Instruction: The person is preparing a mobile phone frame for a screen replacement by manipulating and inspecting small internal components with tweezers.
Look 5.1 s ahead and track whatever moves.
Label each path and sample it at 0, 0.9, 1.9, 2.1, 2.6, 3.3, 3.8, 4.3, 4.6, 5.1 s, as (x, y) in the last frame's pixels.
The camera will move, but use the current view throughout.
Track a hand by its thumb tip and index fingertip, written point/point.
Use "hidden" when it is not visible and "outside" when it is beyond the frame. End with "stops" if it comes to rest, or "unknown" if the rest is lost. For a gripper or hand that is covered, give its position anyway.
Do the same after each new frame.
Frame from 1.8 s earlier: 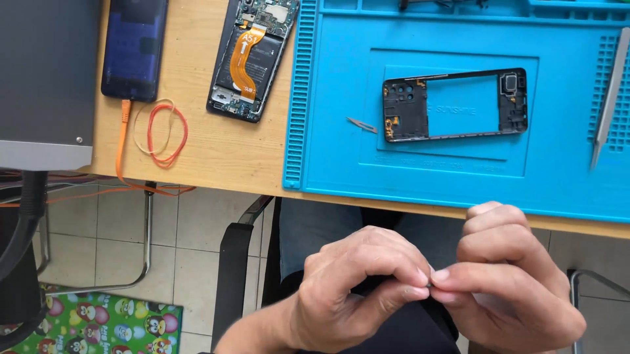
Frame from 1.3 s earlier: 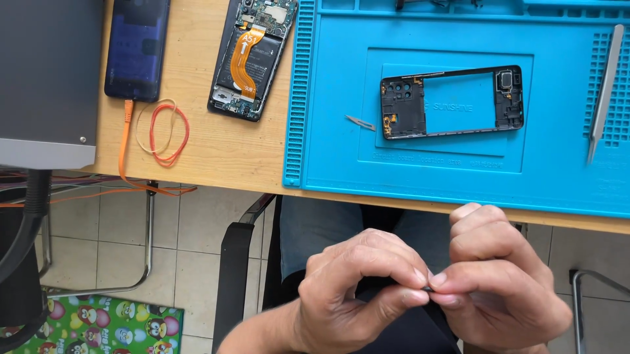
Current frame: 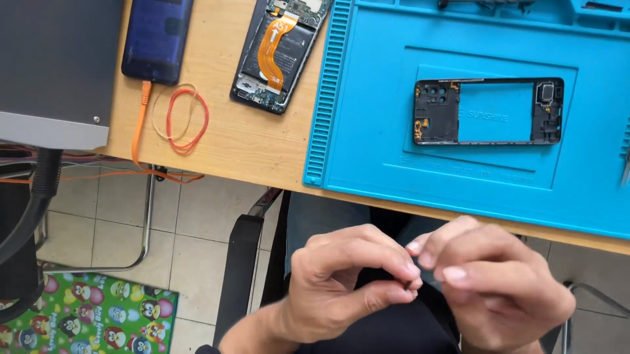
small dark phone side button: (408, 285) (430, 311) hidden hidden (438, 309) stops
left hand: (413, 292)/(409, 272) (432, 318)/(434, 297) (432, 305)/(433, 291) (431, 304)/(434, 291) (439, 311)/(440, 293) (437, 308)/(436, 289) (443, 313)/(442, 295) (439, 308)/(438, 291) (444, 311)/(442, 293) (440, 306)/(439, 291)
right hand: (449, 279)/(450, 270) (453, 323)/(442, 306) (453, 318)/(440, 298) (450, 314)/(439, 299) (455, 321)/(454, 303) (451, 309)/(447, 297) (458, 320)/(455, 302) (454, 312)/(449, 298) (456, 315)/(456, 302) (450, 312)/(444, 298)

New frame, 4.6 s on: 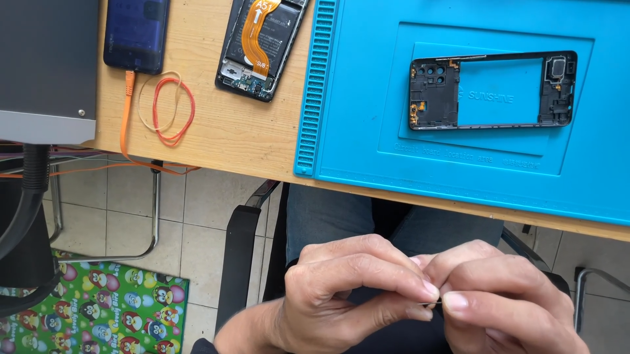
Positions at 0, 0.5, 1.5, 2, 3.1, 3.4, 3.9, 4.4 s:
thin metal blade piece: (434, 303) (435, 303) (435, 302) (433, 300) (423, 294) (449, 310) stops
left hand: (432, 311)/(430, 292) (428, 306)/(427, 290) (432, 310)/(429, 289) (431, 307)/(429, 288) (427, 301)/(425, 284) (421, 314)/(415, 284) (437, 320)/(416, 296) (437, 314)/(430, 292)
right hand: (447, 314)/(447, 300) (441, 310)/(435, 296) (447, 309)/(446, 298) (446, 312)/(443, 294) (440, 307)/(432, 289) (461, 304)/(465, 303) (462, 308)/(459, 300) (466, 321)/(459, 303)

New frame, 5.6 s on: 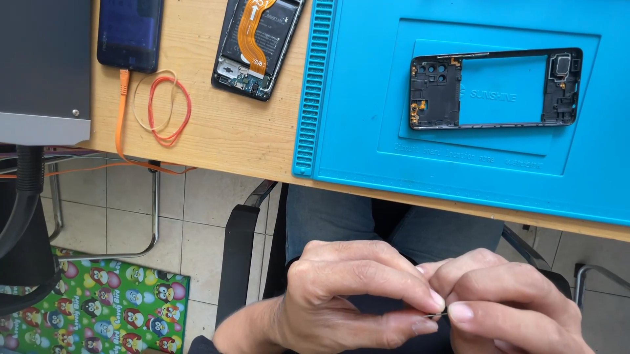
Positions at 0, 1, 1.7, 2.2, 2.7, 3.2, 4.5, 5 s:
thin metal blade piece: (441, 315) (449, 315) (444, 317) (445, 315) (446, 314) hidden (455, 321) (456, 319)
small dark phone side button: (435, 317) (440, 317) (442, 320) (438, 313) (442, 317) (439, 310) (446, 323) (447, 319)
left hand: (436, 327)/(436, 302) (436, 324)/(438, 304) (438, 329)/(439, 305) (435, 321)/(436, 301) (441, 326)/(437, 303) (437, 320)/(435, 299) (440, 333)/(441, 315) (446, 332)/(433, 309)
right hand: (464, 326)/(454, 310) (463, 325)/(456, 306) (461, 325)/(457, 311) (448, 316)/(446, 303) (460, 322)/(460, 309) (449, 313)/(449, 300) (463, 314)/(471, 310) (468, 320)/(468, 311)

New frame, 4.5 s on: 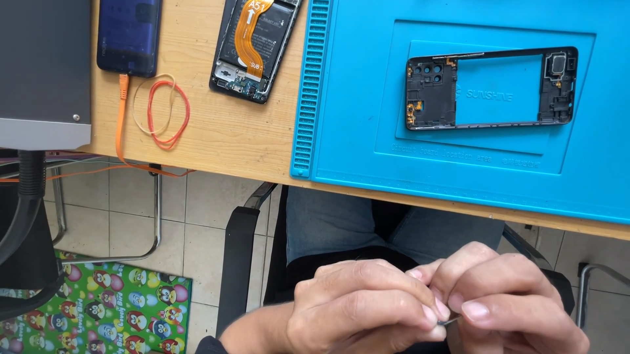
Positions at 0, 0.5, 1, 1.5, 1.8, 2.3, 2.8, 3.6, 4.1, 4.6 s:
thin metal blade piece: (451, 321) (452, 318) (456, 320) (459, 331) (462, 337) (465, 348) (449, 328) (449, 325) (450, 323) (439, 318)
left hand: (434, 332)/(435, 314) (440, 331)/(428, 308) (440, 327)/(429, 307) (450, 344)/(462, 346) (447, 347)/(458, 326) (444, 341)/(448, 321) (437, 338)/(443, 319) (435, 328)/(440, 312) (442, 331)/(443, 310) (439, 324)/(441, 306)
right hand: (459, 314)/(466, 309) (464, 319)/(463, 310) (475, 324)/(473, 312) outside/(503, 351) (488, 344)/(480, 349) outside/(488, 338) (462, 334)/(464, 322) (451, 324)/(446, 312) (461, 329)/(469, 319) (451, 319)/(451, 310)

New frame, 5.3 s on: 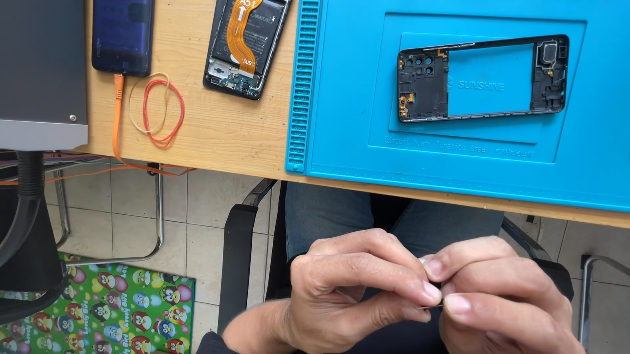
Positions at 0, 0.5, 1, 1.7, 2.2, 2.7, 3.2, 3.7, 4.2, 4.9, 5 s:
thin metal blade piece: (434, 307) (425, 297) (419, 286) (433, 292) (424, 287) (418, 272) (437, 278) (437, 286) stops
small dark phone side button: (425, 308) (424, 299) (421, 289) (426, 293) (426, 290) (423, 277) (432, 281) (433, 289) (433, 293) (439, 290) (439, 290)
left hand: (430, 313)/(429, 295) (425, 301)/(425, 286) (422, 294)/(418, 275) (428, 302)/(426, 279) (426, 295)/(423, 277) (422, 282)/(417, 265) (432, 288)/(427, 269) (434, 298)/(426, 275) (435, 300)/(428, 278) (439, 300)/(433, 276) (439, 300)/(433, 275)
right hand: (444, 313)/(452, 302) (437, 302)/(435, 291) (431, 280)/(432, 279) (451, 302)/(449, 286) (441, 294)/(440, 280) (439, 271)/(432, 263) (457, 275)/(452, 268) (455, 300)/(454, 284) (454, 299)/(453, 286) (459, 290)/(456, 282) (458, 291)/(455, 281)

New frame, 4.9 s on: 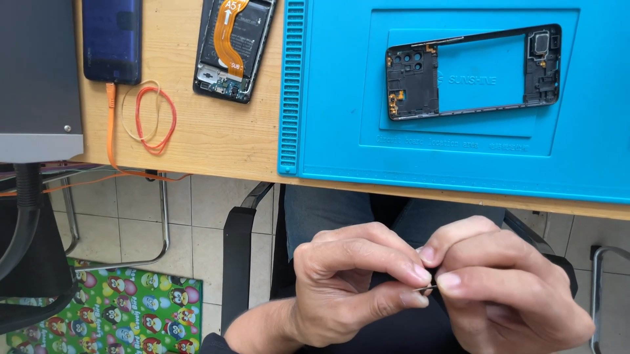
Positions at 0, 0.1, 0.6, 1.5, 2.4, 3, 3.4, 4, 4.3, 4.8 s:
thin metal blade piece: (428, 287) (429, 287) (423, 278) (491, 285) (610, 124) (617, 124) stops
small dark phone side button: (426, 291) (427, 291) (427, 280) (441, 299) hidden hidden hidden (470, 41) (473, 37) (476, 39)
left hand: (427, 301)/(420, 276) (427, 301)/(420, 276) (426, 289)/(421, 270) (446, 312)/(423, 290) (485, 320)/(466, 321) (521, 63)/(525, 63) (476, 29)/(480, 31) (442, 41)/(456, 27) (420, 38)/(477, 29) (419, 33)/(466, 34)
right hand: (448, 290)/(446, 281) (447, 291)/(444, 281) (441, 274)/(441, 271) (510, 275)/(498, 272) outside/(629, 123) (518, 92)/(507, 90) (474, 58)/(470, 62) (478, 40)/(485, 44) (482, 37)/(488, 47) (484, 39)/(491, 48)

